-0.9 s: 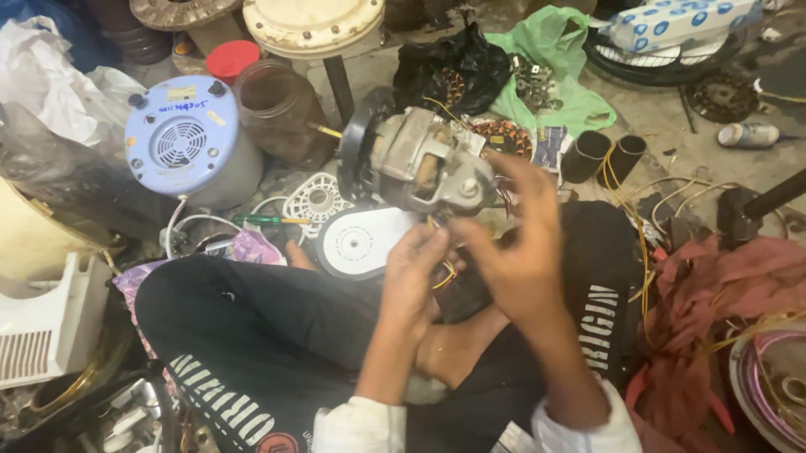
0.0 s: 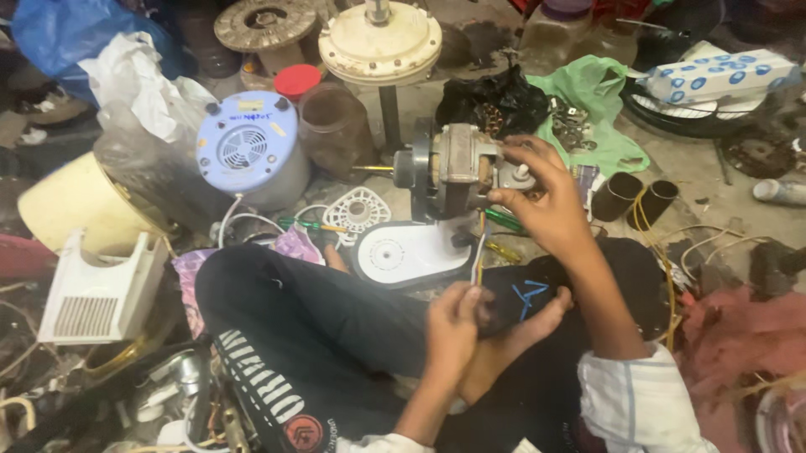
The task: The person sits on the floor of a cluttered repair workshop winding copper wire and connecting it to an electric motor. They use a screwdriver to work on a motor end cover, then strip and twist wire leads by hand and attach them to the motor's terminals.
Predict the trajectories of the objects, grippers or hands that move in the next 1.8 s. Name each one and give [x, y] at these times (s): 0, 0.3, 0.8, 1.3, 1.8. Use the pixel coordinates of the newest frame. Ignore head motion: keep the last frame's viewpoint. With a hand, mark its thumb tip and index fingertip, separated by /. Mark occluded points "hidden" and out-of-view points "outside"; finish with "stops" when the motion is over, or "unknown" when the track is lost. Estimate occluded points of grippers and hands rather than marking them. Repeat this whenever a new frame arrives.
table fan motor on white base with wire leads: [456, 170] [458, 166] [446, 125] [450, 116] [446, 117]
left hand: [478, 294]/[489, 300] [466, 282]/[435, 250] [479, 170]/[449, 148] [485, 194]/[463, 150] [485, 183]/[480, 189]
right hand: [491, 198]/[502, 153] [496, 189]/[504, 147] [483, 140]/[491, 101] [489, 124]/[493, 74] [503, 175]/[504, 164]

